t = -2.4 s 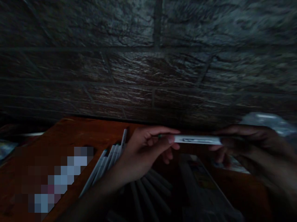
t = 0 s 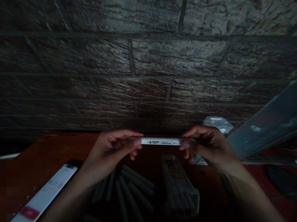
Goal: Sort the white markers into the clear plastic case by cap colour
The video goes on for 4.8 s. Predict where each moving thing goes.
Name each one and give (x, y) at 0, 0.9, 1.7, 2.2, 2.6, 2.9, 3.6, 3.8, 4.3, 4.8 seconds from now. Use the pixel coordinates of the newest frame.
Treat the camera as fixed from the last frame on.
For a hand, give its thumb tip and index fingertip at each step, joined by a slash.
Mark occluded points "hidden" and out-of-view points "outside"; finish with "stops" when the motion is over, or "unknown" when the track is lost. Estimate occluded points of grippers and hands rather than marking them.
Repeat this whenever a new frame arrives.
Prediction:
left hand: (142, 141)/(143, 137) (130, 138)/(139, 134) (143, 144)/(144, 139) (147, 148)/(145, 142) (140, 143)/(143, 135) (133, 138)/(140, 132) (134, 136)/(142, 132) (142, 143)/(144, 137) (148, 146)/(147, 142) (148, 148)/(147, 145)
right hand: (181, 144)/(181, 141) (196, 140)/(186, 135) (180, 144)/(178, 140) (176, 149)/(178, 142) (184, 142)/(178, 137) (190, 139)/(180, 133) (186, 139)/(180, 132) (182, 141)/(179, 136) (177, 145)/(179, 140) (177, 148)/(178, 143)

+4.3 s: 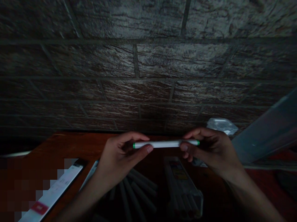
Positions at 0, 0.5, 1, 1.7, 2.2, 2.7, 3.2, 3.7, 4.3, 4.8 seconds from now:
left hand: (152, 146)/(151, 142) (152, 147)/(151, 145) (143, 141)/(147, 137) (134, 137)/(144, 132) (142, 140)/(147, 134) (149, 145)/(148, 142) (150, 147)/(149, 141) (141, 138)/(145, 135) (136, 135)/(144, 131) (145, 141)/(148, 137)
right hand: (180, 146)/(182, 141) (180, 148)/(181, 143) (189, 144)/(182, 137) (201, 141)/(187, 133) (191, 144)/(183, 138) (179, 153)/(179, 147) (179, 150)/(179, 140) (187, 144)/(180, 137) (197, 139)/(186, 132) (184, 142)/(178, 140)

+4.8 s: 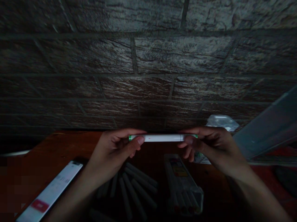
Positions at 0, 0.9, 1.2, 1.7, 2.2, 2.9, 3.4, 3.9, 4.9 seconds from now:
left hand: (144, 139)/(147, 135) (145, 142)/(147, 137) (141, 138)/(145, 135) (134, 136)/(143, 134) (131, 134)/(143, 131) (145, 141)/(146, 137) (147, 146)/(147, 140) (143, 141)/(146, 136) (132, 132)/(142, 128)
right hand: (184, 139)/(178, 137) (181, 145)/(178, 139) (183, 141)/(184, 139) (193, 140)/(188, 139) (196, 137)/(191, 139) (180, 149)/(183, 143) (177, 146)/(181, 144) (185, 142)/(180, 139) (197, 133)/(184, 127)

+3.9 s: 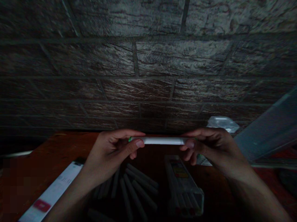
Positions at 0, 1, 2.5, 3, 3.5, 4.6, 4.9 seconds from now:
left hand: (144, 141)/(147, 137) (134, 133)/(143, 129) (151, 145)/(150, 141) (149, 144)/(151, 141) (145, 143)/(152, 139) (131, 136)/(143, 130) (130, 135)/(142, 130)
right hand: (185, 143)/(180, 140) (197, 135)/(184, 129) (178, 146)/(177, 141) (180, 147)/(177, 146) (186, 143)/(181, 140) (199, 138)/(186, 131) (200, 139)/(186, 132)

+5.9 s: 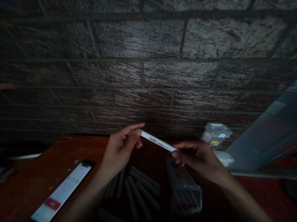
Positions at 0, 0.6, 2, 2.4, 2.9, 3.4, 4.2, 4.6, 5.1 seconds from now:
white marker with green ends: (159, 142) (179, 149) (169, 143) (170, 144) (171, 145) stops
left hand: (143, 130)/(145, 124) (184, 156)/(185, 150) (160, 136)/(158, 135) (158, 137)/(158, 135) (158, 136)/(156, 139) stops
right hand: (171, 153)/(168, 150) (171, 154)/(168, 150) (180, 156)/(173, 155) (181, 157)/(175, 156) (180, 160)/(179, 154) (179, 160)/(179, 155) stops

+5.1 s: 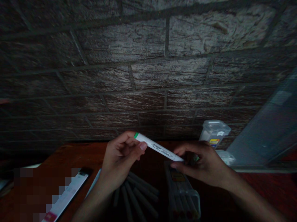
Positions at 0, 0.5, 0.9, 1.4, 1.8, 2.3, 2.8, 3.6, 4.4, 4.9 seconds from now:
white marker with green ends: (161, 150) (161, 149) (161, 149) (161, 150) (161, 151) (162, 153) (163, 154) (163, 151) (163, 150) (164, 160)
left hand: (146, 142)/(145, 145) (146, 141)/(145, 144) (146, 143)/(146, 143) (147, 144)/(148, 142) (149, 146)/(149, 145) (154, 155)/(150, 150) (156, 159)/(152, 151) (151, 149)/(149, 143) (151, 151)/(149, 142) (164, 166)/(158, 158)
right hand: (173, 164)/(172, 161) (174, 165)/(172, 160) (173, 164)/(172, 160) (174, 163)/(172, 160) (173, 163)/(170, 160) (173, 161)/(170, 158) (174, 160)/(170, 157) (174, 161)/(173, 150) (176, 158)/(173, 150) (171, 163)/(168, 160)

